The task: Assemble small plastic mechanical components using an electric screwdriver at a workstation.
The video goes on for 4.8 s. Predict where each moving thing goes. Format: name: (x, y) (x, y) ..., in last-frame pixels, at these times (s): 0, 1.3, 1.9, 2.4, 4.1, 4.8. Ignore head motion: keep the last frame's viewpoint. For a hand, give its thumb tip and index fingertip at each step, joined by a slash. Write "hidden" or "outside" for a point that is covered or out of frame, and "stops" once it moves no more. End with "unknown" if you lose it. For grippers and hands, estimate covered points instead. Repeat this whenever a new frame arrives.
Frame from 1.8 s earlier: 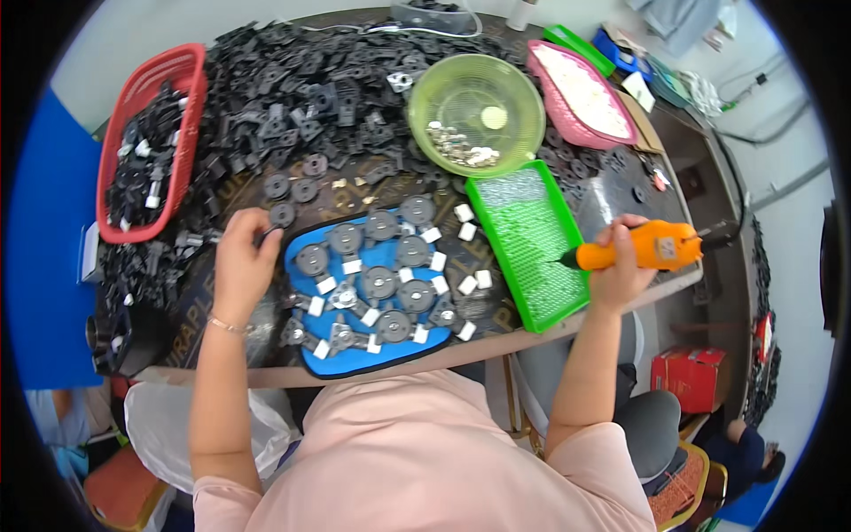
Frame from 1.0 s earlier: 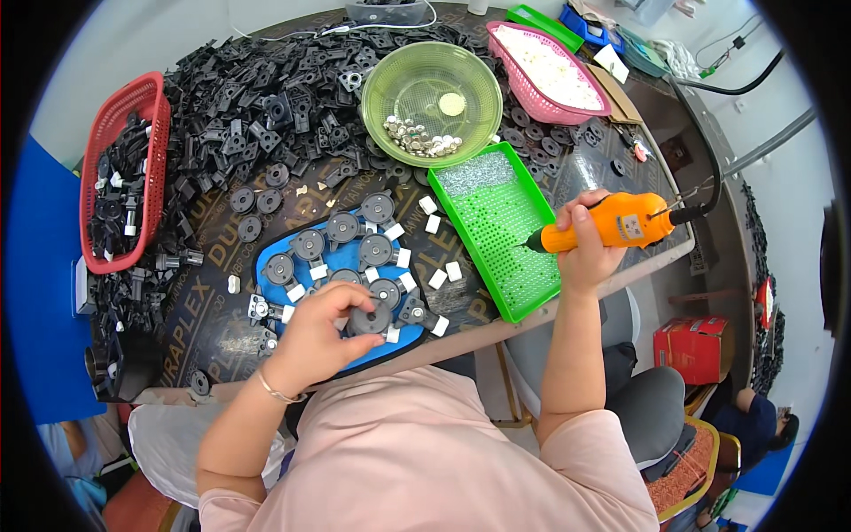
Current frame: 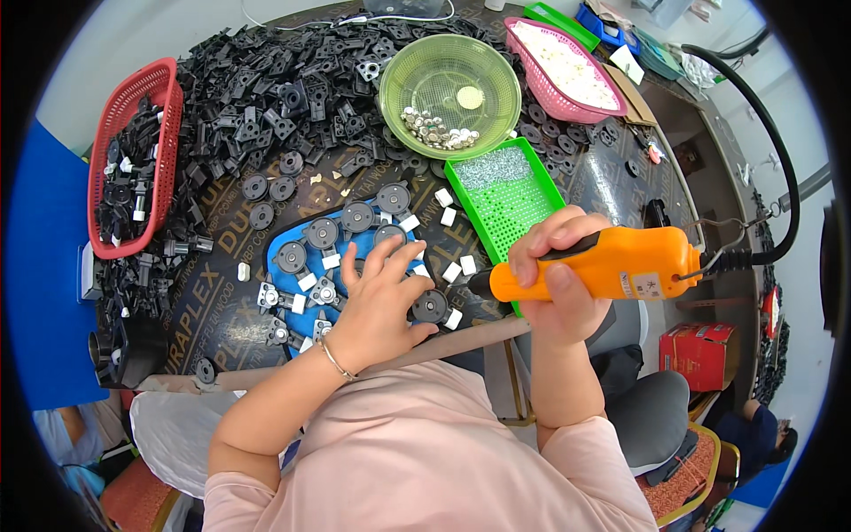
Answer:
orange electric screwdriver: (605, 265) (570, 273) (558, 275) (585, 276) (580, 276) (554, 270)
right hand: (537, 271)/(562, 240) (486, 286)/(503, 247) (470, 289)/(489, 249) (519, 285)/(535, 247) (517, 287)/(528, 247) (468, 284)/(488, 247)

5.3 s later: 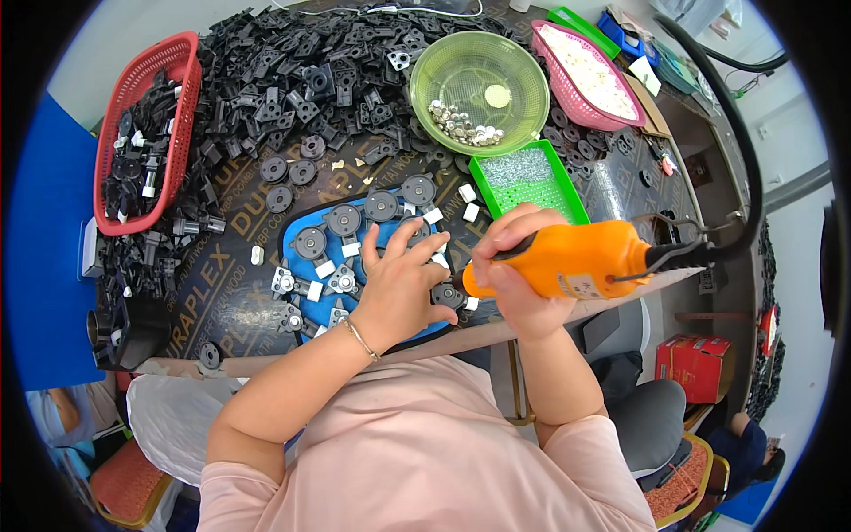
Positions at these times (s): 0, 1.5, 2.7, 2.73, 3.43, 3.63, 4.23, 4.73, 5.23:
orange electric screwdriver: (565, 262) (646, 229) (598, 239) (594, 240) (505, 253) (502, 257) (480, 249) (447, 241) (342, 238)
dark grey plastic disc: (279, 199) (279, 199) (276, 222) (276, 233) (276, 277) (281, 279) (288, 285) (288, 283) (294, 280)
left hand: (450, 318)/(442, 285) (448, 321)/(440, 284) (288, 235)/(277, 197) (290, 251)/(281, 208) (288, 294)/(294, 250) (284, 295)/(305, 252) (290, 299)/(308, 258) (302, 306)/(297, 259) (317, 298)/(293, 264)
right hand: (479, 267)/(501, 241) (606, 211)/(624, 202) (579, 233)/(580, 200) (573, 237)/(573, 203) (472, 265)/(478, 214) (460, 268)/(473, 215) (445, 264)/(449, 213) (409, 261)/(417, 203) (275, 273)/(285, 227)

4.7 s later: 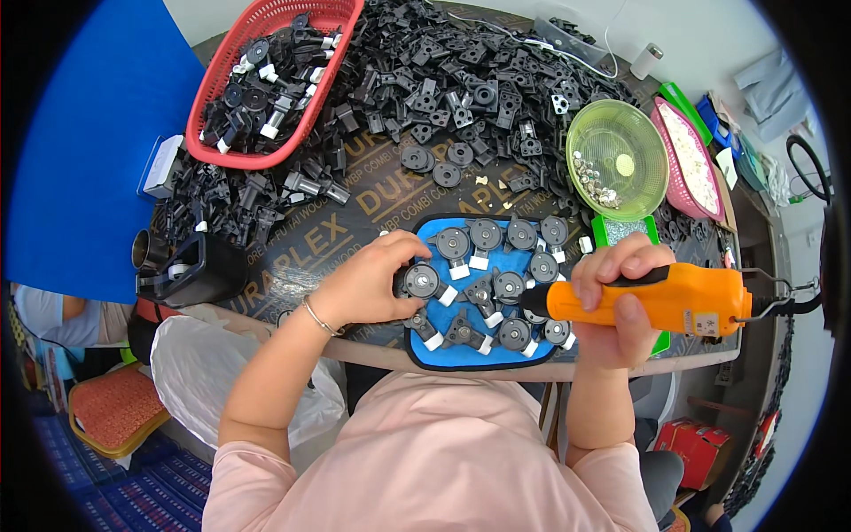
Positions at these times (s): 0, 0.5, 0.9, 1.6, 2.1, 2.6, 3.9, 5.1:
orange electric screwdriver: (652, 299) (582, 272) (564, 255) (489, 237) (708, 261) (712, 309) (720, 304) (635, 337)
dark grey plastic disc: hidden hidden hidden hidden hidden hidden (425, 184) (465, 333)
left hand: (419, 304)/(429, 257) (434, 299)/(422, 261) (434, 300)/(423, 261) (436, 297)/(424, 266) (437, 292)/(420, 250) (406, 167)/(393, 139) (420, 207)/(429, 168) (461, 358)/(464, 316)
right hand: (624, 305)/(632, 264) (489, 278)/(518, 241) (476, 260)/(503, 226) (409, 261)/(420, 237) (704, 265)/(707, 233) (694, 286)/(705, 283) (703, 280)/(716, 277) (560, 347)/(591, 311)

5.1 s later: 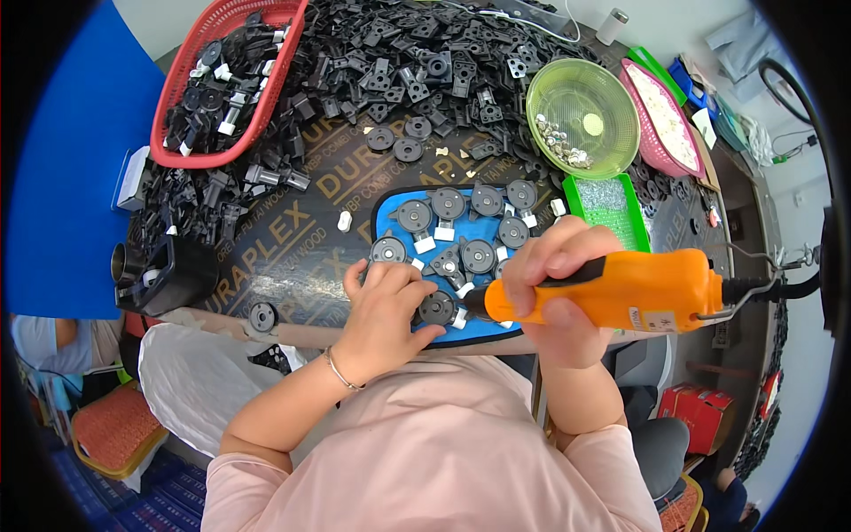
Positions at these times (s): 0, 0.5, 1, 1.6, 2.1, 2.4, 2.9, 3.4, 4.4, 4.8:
orange electric screwdriver: (612, 290) (550, 284) (517, 282) (711, 263) (713, 284) (711, 284) (706, 276) (704, 270) (701, 259) (708, 252)
dark grey plastic disc: (408, 149) (408, 149) (408, 149) (408, 149) (442, 193) (418, 253) (452, 268) stops
left hand: (436, 335)/(434, 291) (427, 327)/(429, 291) (430, 319)/(427, 290) (403, 177)/(391, 151) (446, 215)/(422, 187) (423, 277)/(401, 244) (464, 287)/(431, 259) (437, 291)/(430, 255) (443, 291)/(432, 260) (446, 289)/(433, 261)
right hand: (526, 309)/(556, 265) (450, 298)/(473, 265) (429, 308)/(436, 287) (697, 251)/(705, 238) (700, 267)/(709, 259) (696, 267)/(705, 256) (694, 260)/(702, 250) (684, 251)/(694, 244) (682, 238)/(695, 234) (698, 237)/(701, 219)

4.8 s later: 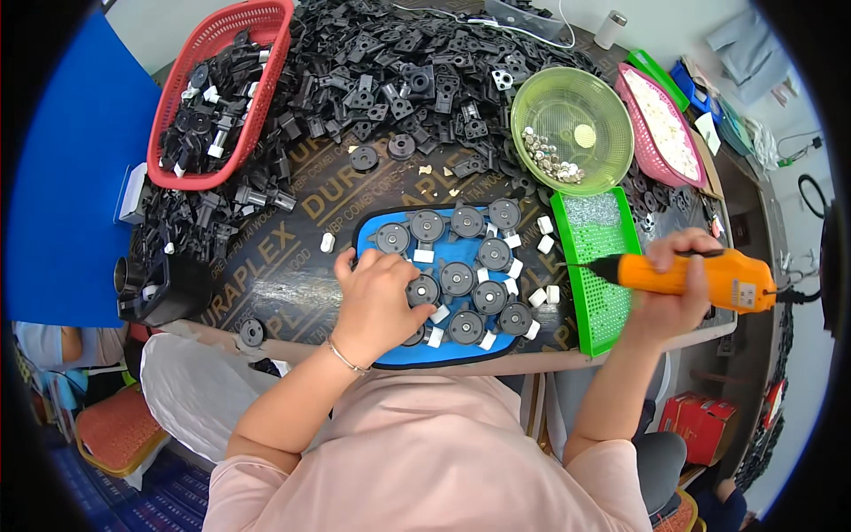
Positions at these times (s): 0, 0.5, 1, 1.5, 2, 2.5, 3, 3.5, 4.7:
orange electric screwdriver: (698, 278) (519, 247) (502, 245) (701, 274) (700, 282) (694, 282) (696, 284) (701, 285) (695, 273)
dark grey plastic disc: (363, 158) (363, 158) (363, 158) (362, 160) (339, 206) (365, 327) (352, 321) (363, 319) (361, 316)
left hand: (427, 310)/(413, 283) (431, 308)/(420, 284) (432, 305)/(420, 281) (376, 174)/(357, 152) (341, 210)/(338, 202) (372, 337)/(366, 305) (364, 340)/(350, 300) (381, 335)/(355, 309) (365, 335)/(350, 298)
right hand: (687, 262)/(692, 242) (431, 259)/(446, 235) (427, 275)/(442, 241) (690, 264)/(697, 245) (690, 268)/(698, 255) (683, 266)/(693, 252) (685, 270)/(697, 253) (689, 270)/(698, 256) (676, 249)/(690, 246)

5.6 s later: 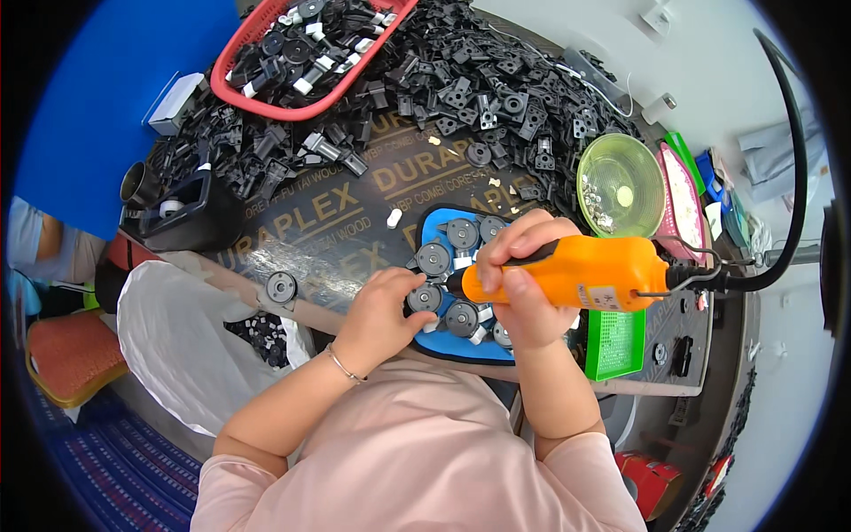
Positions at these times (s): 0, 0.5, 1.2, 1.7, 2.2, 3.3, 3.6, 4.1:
orange electric screwdriver: (574, 274) (534, 264) (663, 290) (683, 335) (658, 281) (666, 352) (668, 354) (690, 365)
green perforated screw tray: (617, 326) (617, 326) (617, 326) (619, 307) (603, 323) (606, 309) stops
dark grey plastic disc: (424, 298) (424, 298) (423, 290) (542, 403) (526, 366) (525, 351) stops
grey plastic housing with white tip: (428, 318) (428, 318) hidden hidden hidden (522, 371) stops
left hand: (427, 318)/(418, 279) (428, 317)/(422, 279) (417, 310)/(426, 274) (530, 413)/(553, 388) (522, 382)/(537, 352) (517, 370)/(530, 333) stops
right hand: (501, 273)/(522, 247) (442, 278)/(463, 255) (598, 311)/(618, 272) (659, 319)/(668, 312) (624, 268)/(645, 258) (630, 335)/(648, 325) (629, 338)/(649, 328) (669, 360)/(678, 344)

